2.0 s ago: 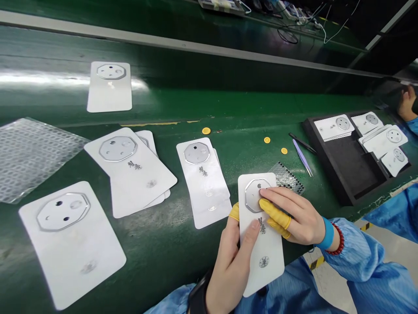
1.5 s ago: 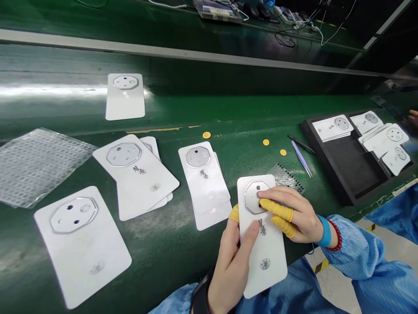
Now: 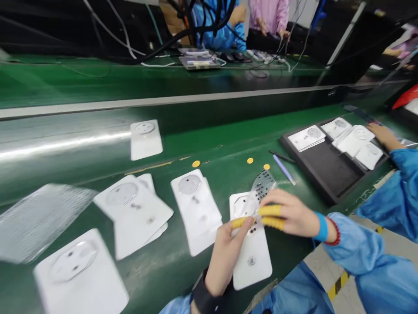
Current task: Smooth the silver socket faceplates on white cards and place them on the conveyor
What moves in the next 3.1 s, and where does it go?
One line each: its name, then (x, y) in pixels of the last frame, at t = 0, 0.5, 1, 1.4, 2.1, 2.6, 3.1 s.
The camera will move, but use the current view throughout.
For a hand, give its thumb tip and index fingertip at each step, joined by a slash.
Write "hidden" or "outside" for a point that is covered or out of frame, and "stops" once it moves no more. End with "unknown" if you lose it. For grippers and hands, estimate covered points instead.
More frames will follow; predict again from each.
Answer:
white card with silver faceplate: (251, 242) (244, 241) (237, 240) (243, 256) (240, 262) (241, 263) (244, 265)
clear sheet of black dot stickers: (259, 199) (262, 193) (266, 188) stops

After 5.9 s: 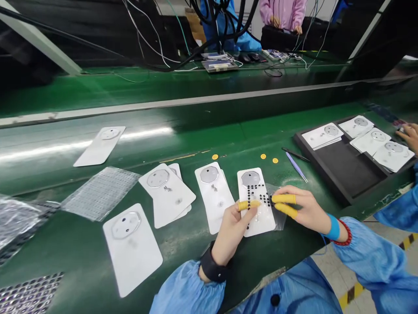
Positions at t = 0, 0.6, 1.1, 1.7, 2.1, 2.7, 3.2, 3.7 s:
white card with silver faceplate: (255, 201) (255, 201) (255, 201) (245, 203) (259, 213) (255, 211) (260, 221) (257, 218)
clear sheet of black dot stickers: (266, 208) (267, 213) (265, 215) (278, 211) (267, 176) stops
left hand: (261, 206)/(261, 202) (261, 203)/(263, 203) (259, 203)/(261, 201) (250, 200)/(254, 204) (263, 222)/(248, 196) (265, 225)/(253, 205) (264, 223)/(249, 203) (257, 207)/(254, 209)
right hand: (276, 212)/(270, 205) (266, 210)/(257, 208) (269, 214)/(258, 209) (271, 205)/(269, 205) (266, 192)/(262, 190) (264, 198)/(252, 192) (266, 215)/(255, 205) (267, 216)/(255, 204)

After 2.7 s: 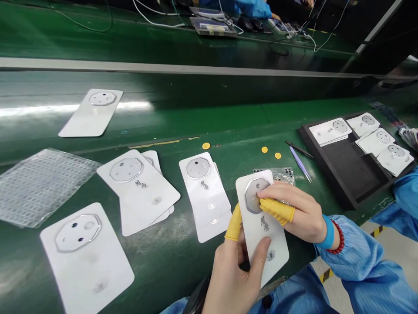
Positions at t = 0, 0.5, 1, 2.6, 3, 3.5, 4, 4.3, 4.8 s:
white card with silver faceplate: (263, 227) (264, 235) (263, 233) (245, 195) (245, 195) (245, 195) (251, 216) (257, 234) (269, 241)
clear sheet of black dot stickers: (276, 179) (276, 179) (276, 179) (257, 194) (265, 196) (274, 197) (284, 199) (288, 196) (287, 185)
left hand: (269, 238)/(254, 211) (268, 235)/(247, 206) (261, 218)/(254, 214) unknown
right hand: (271, 207)/(258, 202) (270, 225)/(257, 212) (271, 225)/(258, 212) (250, 208)/(245, 207) unknown

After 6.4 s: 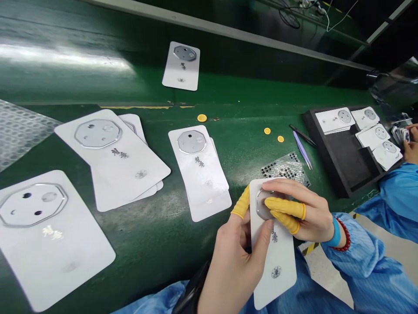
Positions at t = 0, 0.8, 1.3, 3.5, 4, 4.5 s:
white card with silver faceplate: (273, 241) (272, 242) (273, 244) (336, 125) (337, 121) (337, 121)
white card with silver faceplate: (182, 65) (182, 65) (182, 65) (182, 65) (239, 69) hidden
left hand: (271, 222)/(262, 211) (270, 221)/(265, 214) (270, 224)/(268, 225) (243, 134)/(235, 130) (250, 76)/(242, 68) unknown
right hand: (277, 214)/(265, 207) (278, 219)/(260, 205) (279, 225)/(262, 210) (348, 117)/(349, 115) (292, 179)/(289, 178) (294, 185)/(292, 174)

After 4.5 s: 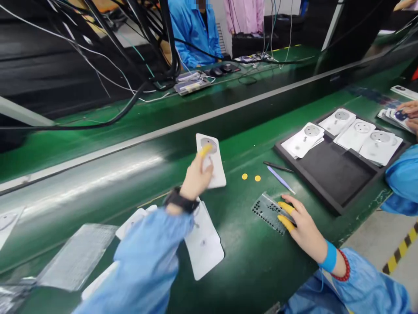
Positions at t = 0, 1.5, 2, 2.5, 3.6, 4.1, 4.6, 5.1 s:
white card with silver faceplate: hidden (241, 245) (231, 248) (235, 263) (237, 272) (221, 257) (235, 253) (235, 253)
clear sheet of black dot stickers: (272, 213) (250, 242) (261, 239) (261, 239) (261, 239) (261, 239) (252, 238) (250, 251)

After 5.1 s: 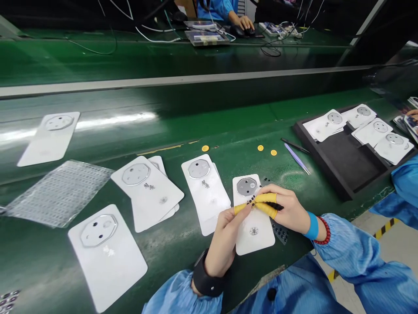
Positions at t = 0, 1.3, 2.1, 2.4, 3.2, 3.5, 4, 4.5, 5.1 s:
white card with silver faceplate: (253, 215) (253, 215) (242, 207) (258, 217) (265, 232) (264, 232) (263, 236) (263, 236) (268, 230)
clear sheet of black dot stickers: (269, 213) (273, 209) (280, 193) (283, 178) stops
left hand: (256, 204)/(260, 209) (254, 207)/(255, 220) (245, 205)/(221, 185) (257, 212)/(250, 196) (265, 228)/(263, 211) (264, 225)/(263, 212) (266, 229)/(266, 213) (264, 232)/(264, 218) (263, 225)/(256, 207)
right hand: (258, 205)/(252, 203) (265, 215)/(254, 209) (275, 188)/(273, 190) (274, 188)/(271, 187) (271, 201)/(256, 202) (270, 201)/(253, 198) (271, 209)/(253, 200) (265, 221)/(253, 206) (265, 220)/(252, 202)

